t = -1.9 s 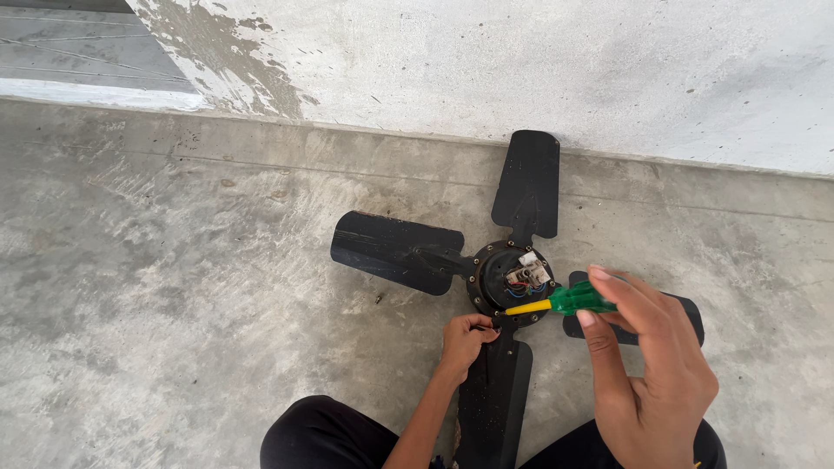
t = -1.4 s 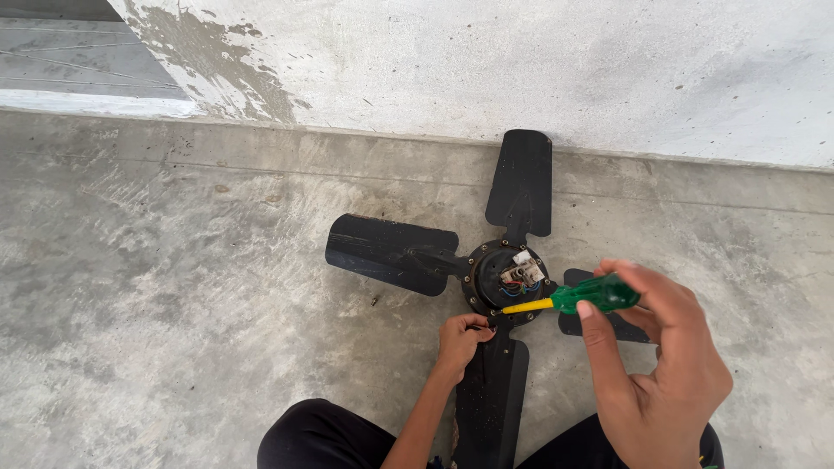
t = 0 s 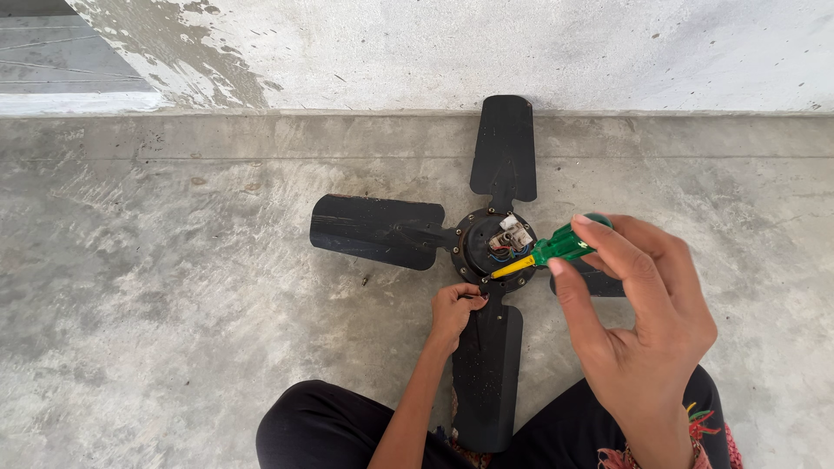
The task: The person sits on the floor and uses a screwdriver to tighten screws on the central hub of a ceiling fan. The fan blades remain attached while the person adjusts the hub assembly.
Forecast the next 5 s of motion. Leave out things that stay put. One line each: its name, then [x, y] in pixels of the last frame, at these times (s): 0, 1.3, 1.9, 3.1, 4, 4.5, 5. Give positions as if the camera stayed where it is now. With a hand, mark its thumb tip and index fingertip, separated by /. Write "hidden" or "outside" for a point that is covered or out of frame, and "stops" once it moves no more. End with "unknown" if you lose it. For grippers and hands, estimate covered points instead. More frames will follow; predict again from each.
right hand: [559, 262]/[584, 226] [574, 246]/[589, 205] [548, 256]/[577, 217] [560, 247]/[576, 213] [568, 244]/[585, 208] [561, 246]/[592, 204] [557, 251]/[589, 212]

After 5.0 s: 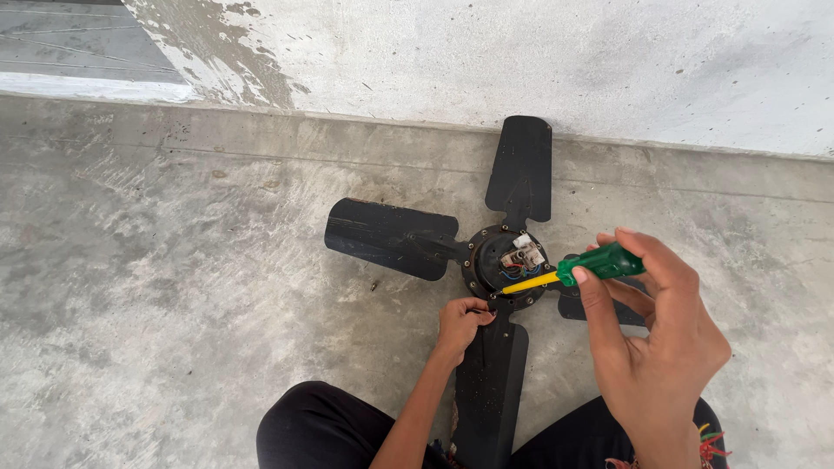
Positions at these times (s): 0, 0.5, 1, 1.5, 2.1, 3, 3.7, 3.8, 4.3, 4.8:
right hand: [586, 266]/[622, 231] [585, 272]/[620, 236] [574, 274]/[602, 241] [572, 270]/[591, 233] [590, 276]/[597, 240] [577, 272]/[582, 235] [564, 271]/[585, 234] [569, 260]/[586, 229] [563, 266]/[590, 226] [564, 267]/[588, 228]

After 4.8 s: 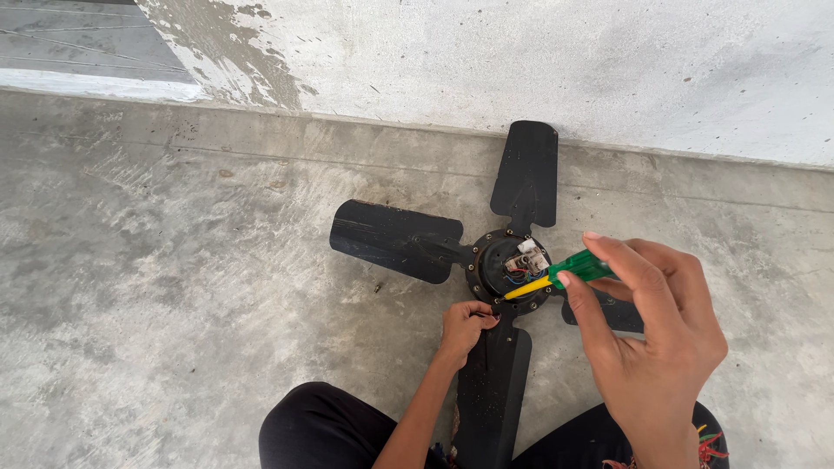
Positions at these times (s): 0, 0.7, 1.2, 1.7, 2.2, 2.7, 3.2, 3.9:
right hand: [568, 274]/[593, 235] [587, 270]/[609, 231] [571, 268]/[593, 242] [563, 279]/[593, 239] [581, 263]/[599, 232] [570, 265]/[593, 242] [592, 256]/[596, 226] [572, 280]/[618, 239]

